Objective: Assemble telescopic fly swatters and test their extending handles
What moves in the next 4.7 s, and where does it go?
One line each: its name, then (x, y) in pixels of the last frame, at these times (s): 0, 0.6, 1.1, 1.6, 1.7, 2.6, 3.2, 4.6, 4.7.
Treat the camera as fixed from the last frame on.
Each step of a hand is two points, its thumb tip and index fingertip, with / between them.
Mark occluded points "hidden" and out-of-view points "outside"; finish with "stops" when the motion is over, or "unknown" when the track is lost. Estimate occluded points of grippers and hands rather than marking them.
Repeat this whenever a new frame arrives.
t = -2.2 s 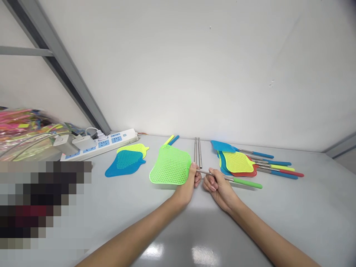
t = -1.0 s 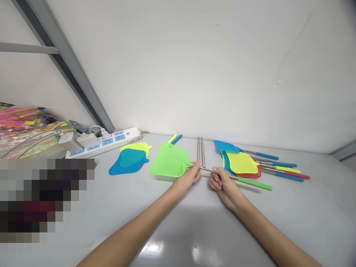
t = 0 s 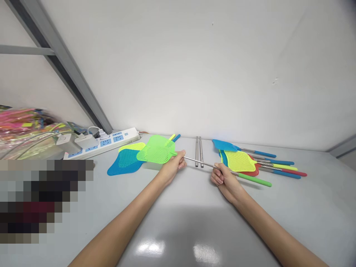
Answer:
green telescopic fly swatter: (202, 163) (202, 163) (204, 167) (203, 166) (187, 172) (180, 167) (180, 174) (174, 163) (172, 163)
left hand: (186, 151)/(177, 162) (170, 145)/(177, 154) (180, 152)/(191, 155) (185, 153)/(193, 161) (201, 163)/(200, 176) (198, 162)/(191, 178) (206, 172)/(200, 187) (199, 163)/(185, 172) (198, 163)/(185, 172)
right hand: (215, 163)/(222, 174) (218, 162)/(219, 175) (214, 164)/(216, 178) (213, 165)/(212, 179) (209, 168)/(208, 185) (212, 166)/(218, 182) (207, 172)/(215, 187) (211, 167)/(222, 179) (211, 167)/(222, 179)

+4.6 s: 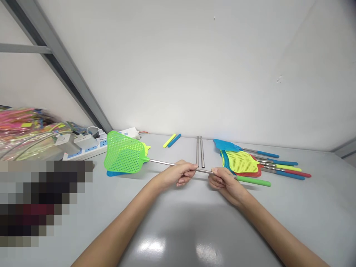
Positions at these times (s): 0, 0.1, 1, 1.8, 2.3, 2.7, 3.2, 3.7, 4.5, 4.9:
green telescopic fly swatter: (174, 165) (172, 164) (187, 165) (185, 163) (171, 165) (172, 174) (171, 174) (166, 170) (161, 164) (160, 164)
left hand: (199, 165)/(185, 174) (199, 165)/(185, 173) (188, 161)/(174, 168) (181, 158)/(167, 166) (195, 163)/(183, 176) (205, 172)/(195, 190) (205, 175)/(205, 194) (201, 172)/(197, 187) (194, 166)/(185, 178) (193, 166)/(183, 177)
right hand: (212, 169)/(223, 181) (212, 169)/(223, 181) (216, 167)/(229, 178) (217, 166)/(229, 179) (216, 166)/(217, 185) (209, 172)/(211, 192) (206, 175)/(212, 191) (208, 175)/(218, 188) (212, 171)/(224, 184) (214, 171)/(226, 183)

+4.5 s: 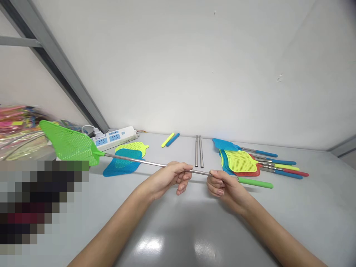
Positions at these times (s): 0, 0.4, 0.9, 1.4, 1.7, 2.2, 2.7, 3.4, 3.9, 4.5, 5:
green telescopic fly swatter: (159, 165) (158, 164) (156, 163) (157, 163) (162, 164) (154, 184) (152, 177) (154, 168) (155, 165) (153, 164) (151, 162)
left hand: (194, 167)/(184, 178) (192, 166)/(182, 178) (190, 166)/(178, 177) (188, 164)/(179, 179) (193, 162)/(186, 181) (209, 178)/(204, 195) (204, 177)/(197, 194) (200, 172)/(188, 184) (195, 168)/(182, 181) (191, 166)/(177, 178) (187, 164)/(172, 176)
right hand: (212, 171)/(223, 184) (213, 171)/(225, 183) (214, 172)/(226, 184) (212, 171)/(224, 185) (216, 167)/(225, 184) (210, 172)/(218, 196) (206, 175)/(216, 193) (209, 174)/(220, 190) (211, 172)/(221, 187) (211, 172)/(223, 186) (213, 170)/(226, 185)

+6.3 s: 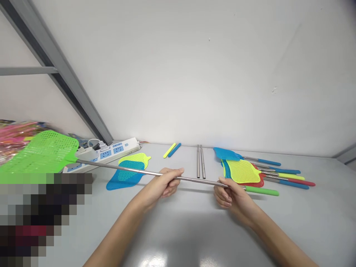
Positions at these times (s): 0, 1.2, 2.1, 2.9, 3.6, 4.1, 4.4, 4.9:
green telescopic fly swatter: (147, 173) (150, 188) (149, 181) (144, 175) (147, 177) (146, 186) stops
left hand: (183, 169)/(169, 185) (205, 188)/(198, 213) (195, 183)/(181, 198) (182, 175)/(166, 189) (187, 174)/(173, 193) (201, 181)/(193, 203) (203, 183)/(197, 207) (204, 188)/(203, 214)
right hand: (220, 178)/(230, 199) (213, 185)/(213, 216) (214, 187)/(228, 206) (221, 182)/(237, 198) (221, 179)/(236, 197) (217, 182)/(227, 207) (213, 186)/(222, 212) (210, 188)/(217, 215)

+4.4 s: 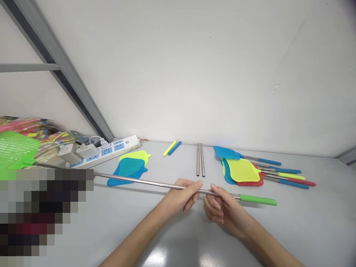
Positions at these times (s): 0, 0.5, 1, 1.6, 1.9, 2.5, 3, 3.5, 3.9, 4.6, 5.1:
green telescopic fly swatter: (144, 182) (143, 184) (141, 180) (142, 179) (143, 178) (139, 173) (139, 173) (139, 174) (142, 174) stops
left hand: (202, 181)/(195, 204) (203, 186)/(201, 211) (199, 186)/(197, 208) (198, 186)/(193, 205) (197, 185)/(189, 203) (186, 177)/(175, 193) (183, 177)/(170, 191) (184, 177)/(171, 192) (184, 177)/(171, 192) (182, 176)/(172, 195) (179, 175)/(168, 192)
right hand: (211, 184)/(220, 209) (208, 186)/(215, 212) (208, 188)/(219, 208) (208, 189)/(219, 208) (208, 189)/(219, 207) (211, 183)/(222, 201) (214, 184)/(226, 203) (213, 185)/(225, 203) (215, 185)/(226, 204) (215, 186)/(227, 205) (218, 184)/(231, 203)

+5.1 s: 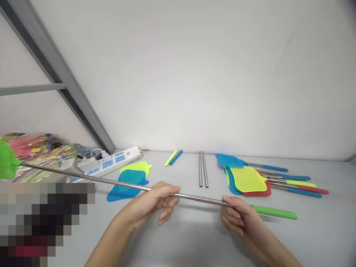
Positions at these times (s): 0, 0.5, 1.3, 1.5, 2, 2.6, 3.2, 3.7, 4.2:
green telescopic fly swatter: (144, 188) (137, 186) (160, 187) (164, 187) (148, 186) (154, 195) (147, 189) (155, 199) (155, 202)
left hand: (182, 189)/(171, 208) (173, 186)/(159, 205) (160, 181)/(147, 200) (161, 181)/(149, 199) (175, 181)/(168, 203) (190, 186)/(181, 214) (180, 184)/(166, 203) (193, 191)/(185, 220) (195, 195)/(185, 220)
right hand: (223, 197)/(239, 218) (226, 195)/(243, 215) (233, 191)/(252, 209) (235, 191)/(253, 209) (236, 187)/(248, 212) (245, 184)/(248, 212) (243, 186)/(252, 203) (244, 191)/(257, 215) (241, 194)/(251, 218)

